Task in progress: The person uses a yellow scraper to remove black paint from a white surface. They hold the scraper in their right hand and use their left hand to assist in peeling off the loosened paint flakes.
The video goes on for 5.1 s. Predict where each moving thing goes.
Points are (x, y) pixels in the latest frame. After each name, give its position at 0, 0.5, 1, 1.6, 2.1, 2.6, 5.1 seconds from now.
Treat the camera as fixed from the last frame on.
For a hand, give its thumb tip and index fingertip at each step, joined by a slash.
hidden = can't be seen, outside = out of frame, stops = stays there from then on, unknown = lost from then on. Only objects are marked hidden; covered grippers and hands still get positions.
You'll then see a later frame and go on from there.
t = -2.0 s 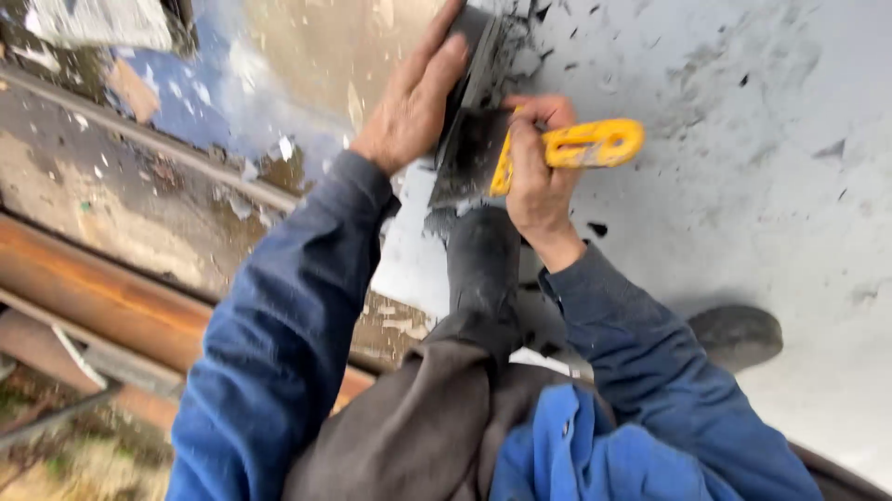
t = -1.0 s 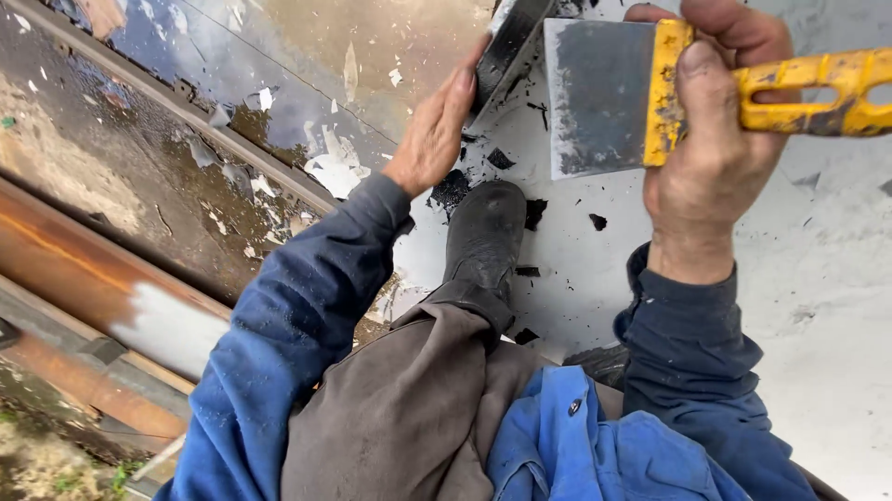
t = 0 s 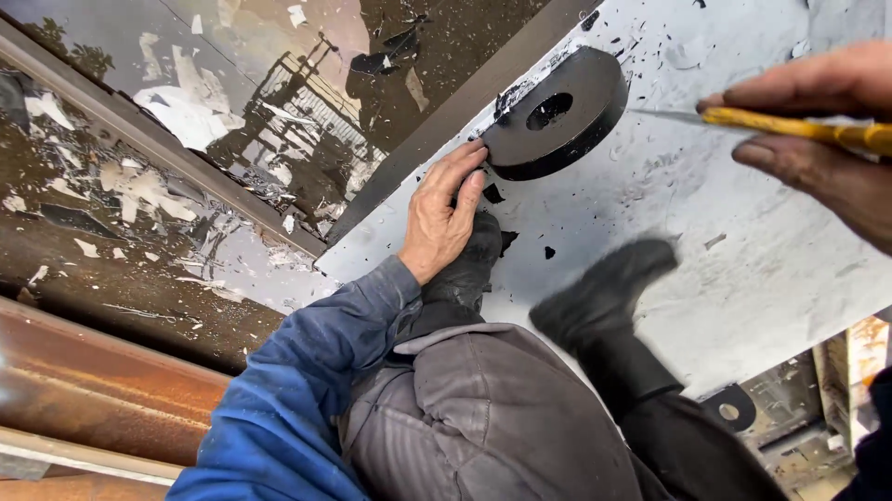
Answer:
yellow-handled paint scraper: (760, 122) (643, 34) (581, 27) (525, 48) (516, 49) (525, 55) (567, 61)
left hand: (479, 174)/(482, 150) (472, 161)/(474, 149) (417, 209)/(409, 202) (519, 79)/(509, 56) (494, 81)/(486, 59) (489, 83)/(477, 79) unknown
right hand: (745, 143)/(734, 101) (622, 66)/(607, 54) (571, 40)/(564, 37) (520, 48)/(511, 46) (520, 76)/(502, 54) (519, 80)/(507, 63) (547, 98)/(554, 93)

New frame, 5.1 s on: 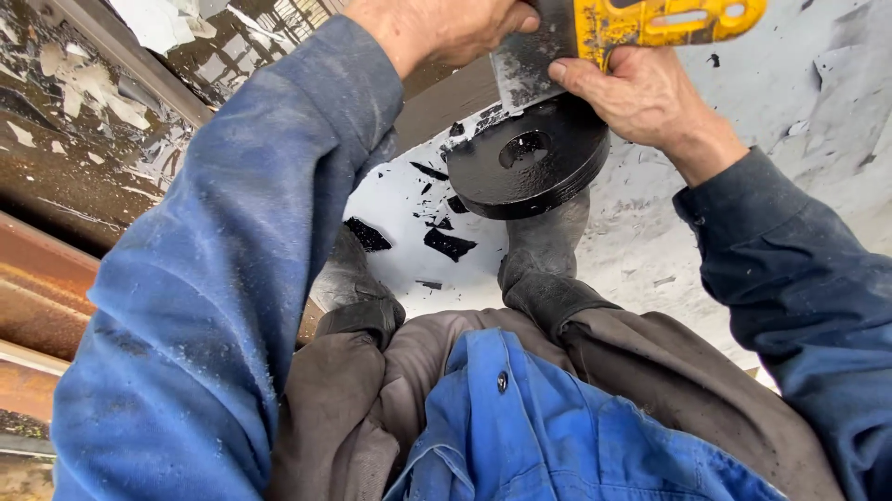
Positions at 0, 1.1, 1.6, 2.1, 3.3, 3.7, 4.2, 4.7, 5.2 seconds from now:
yellow-handled paint scraper: (602, 28) (623, 71) (625, 78) (673, 68) (634, 79) (622, 73) (632, 75) (621, 73) (613, 72)
right hand: (560, 69)/(567, 65) (641, 96)/(663, 67) (658, 101)/(671, 69) (696, 101)/(722, 62) (653, 108)/(676, 81) (646, 95)/(669, 67) (648, 102)/(677, 79) (643, 92)/(663, 70) (637, 94)/(665, 70)

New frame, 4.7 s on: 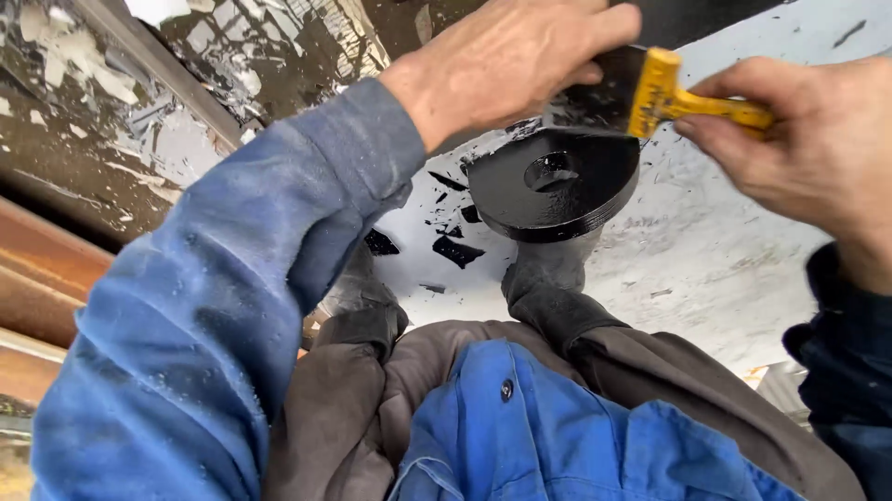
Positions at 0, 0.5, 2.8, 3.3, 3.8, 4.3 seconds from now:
yellow-handled paint scraper: (656, 96) (647, 93) (646, 93) (644, 90) (663, 63) (525, 25)
right hand: (679, 118)/(702, 95) (671, 118)/(703, 95) (672, 119)/(708, 92) (666, 127)/(695, 93) (707, 92)/(730, 70) (548, 38)/(534, 18)

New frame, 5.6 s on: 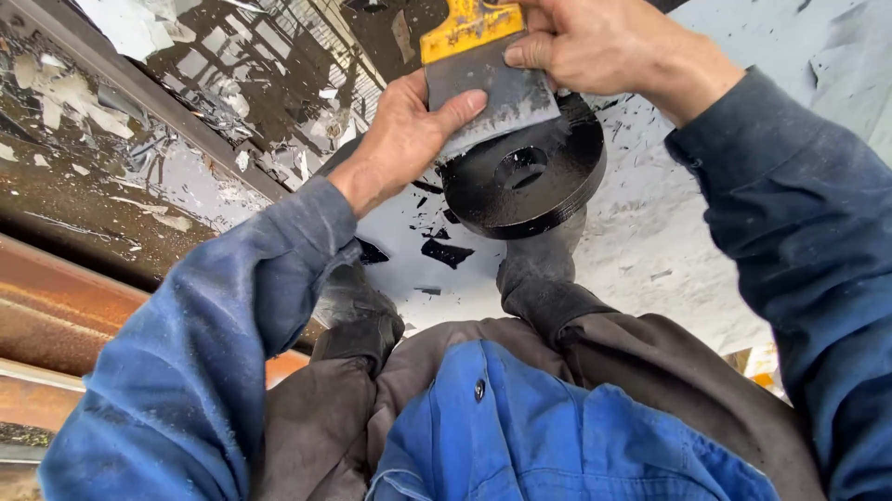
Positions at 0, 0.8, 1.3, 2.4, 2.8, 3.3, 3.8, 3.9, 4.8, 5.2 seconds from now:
yellow-handled paint scraper: (471, 31) (477, 55) (475, 27) (511, 66) (512, 76) (508, 82) (615, 91) (553, 80) (548, 79) (602, 99)
left hand: (481, 103)/(485, 82) (481, 106)/(477, 88) (483, 95)/(484, 80) (529, 129)/(491, 139) (536, 130)/(497, 127) (535, 138)/(510, 132) (588, 95)/(580, 66) (536, 93)/(533, 60) (505, 109)/(504, 80) (540, 110)/(560, 80)
right hand: (511, 54)/(525, 49) (513, 68)/(504, 41) (511, 51)/(535, 54) (544, 80)/(562, 83) (558, 81)/(562, 84) (556, 87)/(562, 88) (635, 83)/(631, 97) (595, 80)/(591, 89) (548, 117)/(560, 84) (580, 134)/(585, 99)

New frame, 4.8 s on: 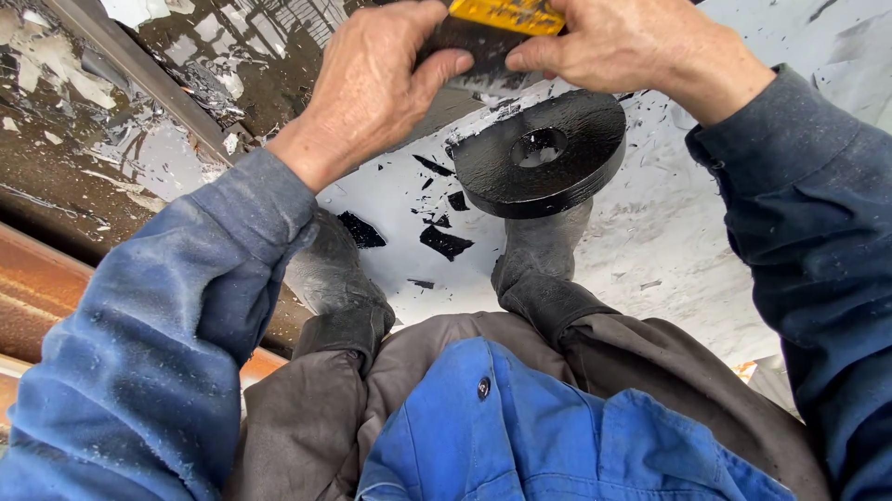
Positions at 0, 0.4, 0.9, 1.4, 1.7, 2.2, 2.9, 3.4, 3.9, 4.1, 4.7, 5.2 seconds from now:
yellow-handled paint scraper: (507, 17) (574, 27) (611, 57) (612, 65) (612, 75) (608, 86) (598, 62) (586, 81) (626, 72) (630, 75) (611, 78) (613, 68)
left hand: (462, 64)/(454, 30) (501, 56)/(517, 14) (519, 72)/(518, 50) (520, 69)/(513, 50) (523, 66)/(523, 47) (526, 70)/(518, 57) (510, 58)/(510, 33) (510, 80)/(497, 59) (537, 67)/(534, 52) (546, 74)/(535, 56) (528, 81)/(521, 61) (521, 65)/(515, 45)
right hand: (517, 63)/(525, 20) (556, 75)/(556, 31) (568, 98)/(572, 59) (572, 105)/(575, 68) (567, 107)/(572, 79) (565, 111)/(564, 83) (546, 98)/(542, 64) (539, 123)/(548, 103) (573, 106)/(573, 84) (572, 110)/(572, 85) (562, 108)/(566, 95) (557, 102)/(554, 80)

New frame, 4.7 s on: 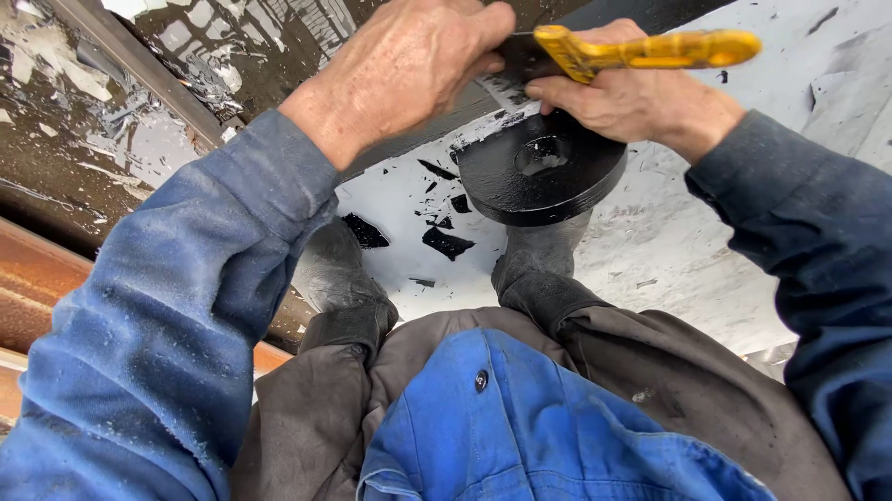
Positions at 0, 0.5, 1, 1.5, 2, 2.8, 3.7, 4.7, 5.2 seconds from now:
yellow-handled paint scraper: (578, 54) (578, 44) (568, 42) (579, 13) (561, 12) (573, 4) outside outside (429, 26)
left hand: (490, 62)/(482, 42) (480, 46)/(472, 25) (479, 51)/(466, 31) (484, 51)/(468, 29) (470, 45)/(455, 23) (474, 33)/(461, 7) (483, 25)/outside unknown
right hand: (532, 88)/(536, 73) (524, 82)/(520, 58) (522, 83)/(521, 59) (530, 73)/(532, 65) (516, 71)/(521, 63) (527, 65)/(533, 55) (546, 58)/(551, 50) (513, 60)/(510, 36) (456, 77)/(463, 54)

